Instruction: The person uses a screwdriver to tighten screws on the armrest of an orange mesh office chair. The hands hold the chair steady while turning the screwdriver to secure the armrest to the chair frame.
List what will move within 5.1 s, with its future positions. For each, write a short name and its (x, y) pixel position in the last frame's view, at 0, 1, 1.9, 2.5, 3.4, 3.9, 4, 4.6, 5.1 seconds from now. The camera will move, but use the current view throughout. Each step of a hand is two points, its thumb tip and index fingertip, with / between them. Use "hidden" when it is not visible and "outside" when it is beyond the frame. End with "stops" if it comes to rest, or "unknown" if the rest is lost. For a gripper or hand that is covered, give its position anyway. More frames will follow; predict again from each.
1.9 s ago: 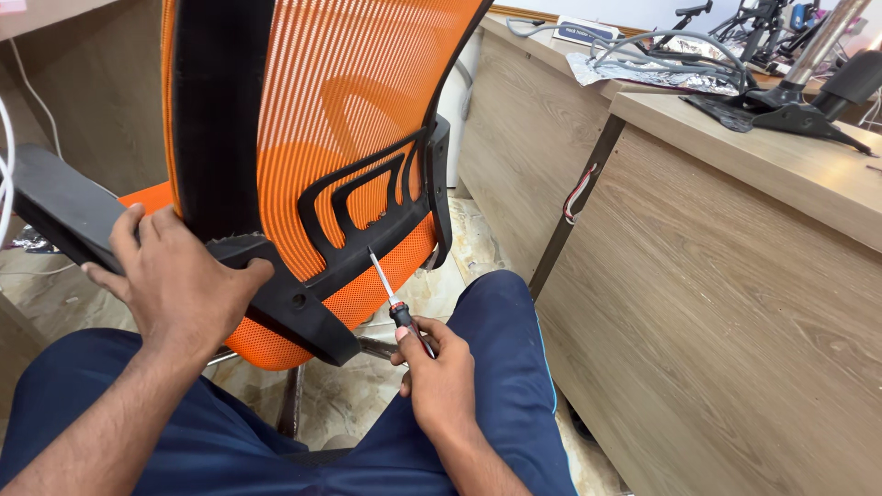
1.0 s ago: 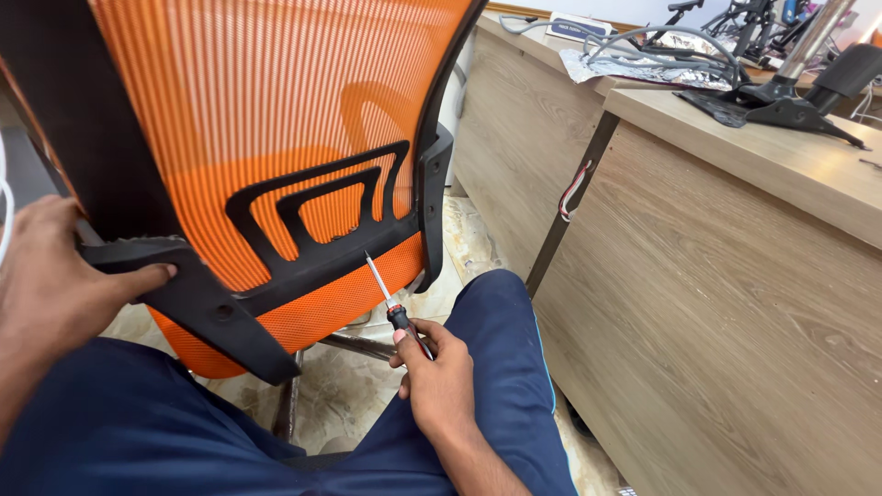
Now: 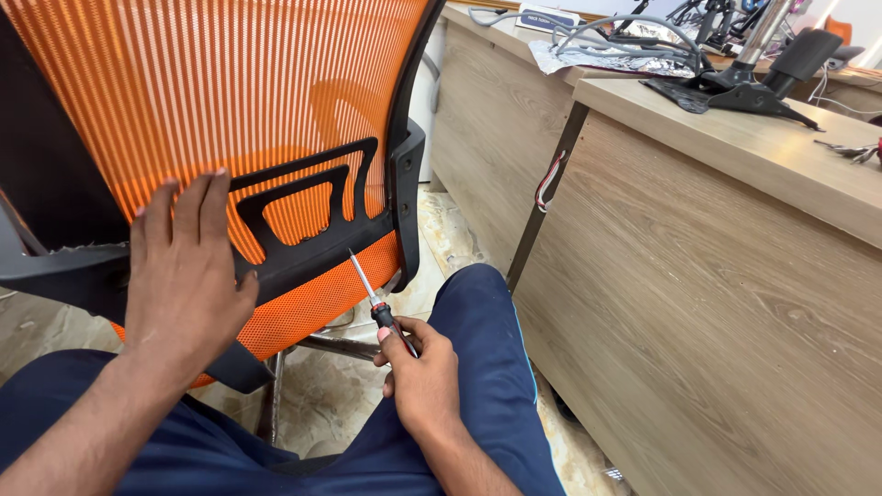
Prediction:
orange mesh office chair: (276, 152) (276, 153) (272, 153) (240, 152) (212, 161) stops
black and red screwdriver: (382, 314) (380, 314) (386, 310) (387, 309) (416, 247) (413, 239) stops
left hand: (251, 273)/(218, 169) (251, 198)/(252, 209) (229, 210)/(262, 192) (161, 208)/(189, 197) (148, 228)/(155, 197) (225, 236)/(216, 177) (243, 226)/(216, 191) (244, 231)/(234, 209) (253, 259)/(237, 213)
right hand: (383, 329)/(385, 325) (382, 329)/(383, 325) (387, 327)/(388, 321) (391, 324)/(389, 321) (420, 258)/(410, 258) (419, 252)/(413, 245) (418, 253)/(412, 247) (422, 253)/(413, 260) (424, 252)/(414, 260)

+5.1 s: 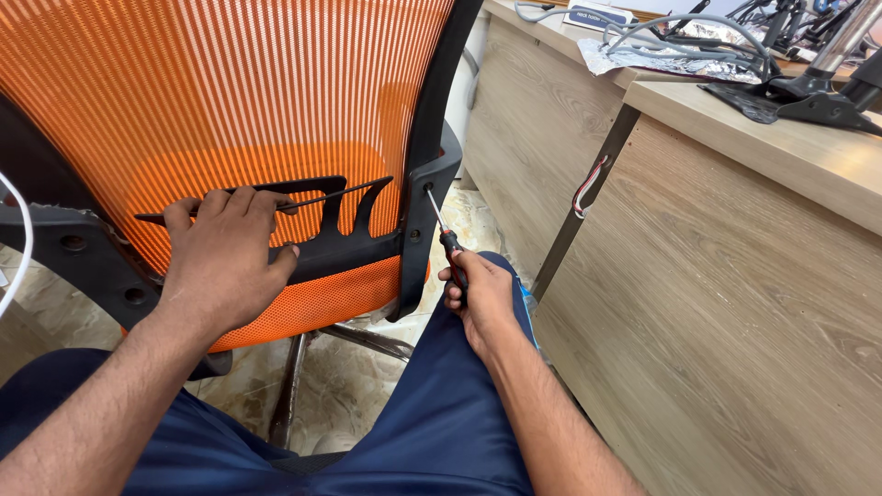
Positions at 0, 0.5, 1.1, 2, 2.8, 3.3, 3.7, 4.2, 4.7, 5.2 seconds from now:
black and red screwdriver: (449, 240) (450, 230) (452, 231) (453, 257) (443, 287) stops
right hand: (459, 253)/(448, 261) (455, 241)/(444, 240) (460, 240)/(450, 246) (467, 262)/(453, 273) (455, 301)/(442, 308) (452, 299)/(439, 307) (451, 301)/(439, 308) (452, 302)/(439, 308) (452, 301)/(438, 307) (447, 305)/(437, 297)

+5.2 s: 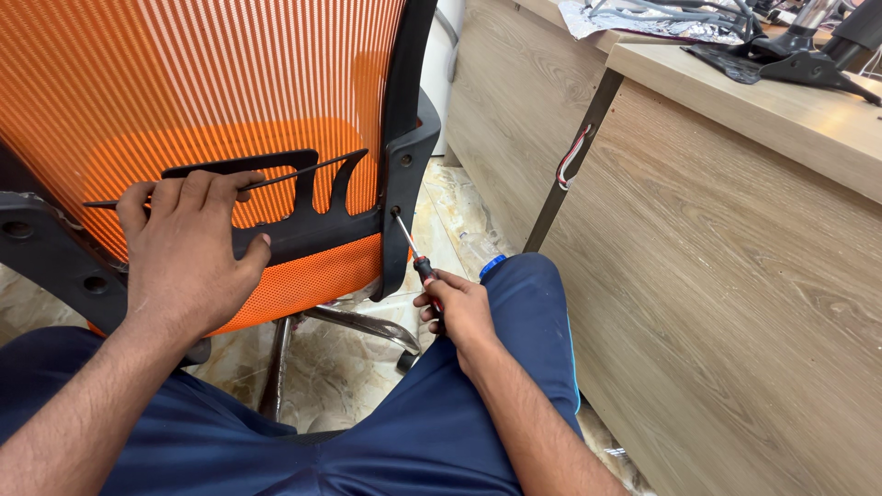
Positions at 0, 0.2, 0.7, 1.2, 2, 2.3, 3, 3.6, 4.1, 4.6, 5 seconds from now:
right hand: (431, 282)/(422, 275) (427, 285)/(420, 276) (422, 286)/(426, 276) (433, 277)/(420, 290) (444, 268)/(425, 289) (433, 278)/(423, 296) (424, 285)/(429, 292) (426, 283)/(435, 285) (430, 280)/(429, 288) (438, 277)/(428, 287) (438, 271)/(426, 289)

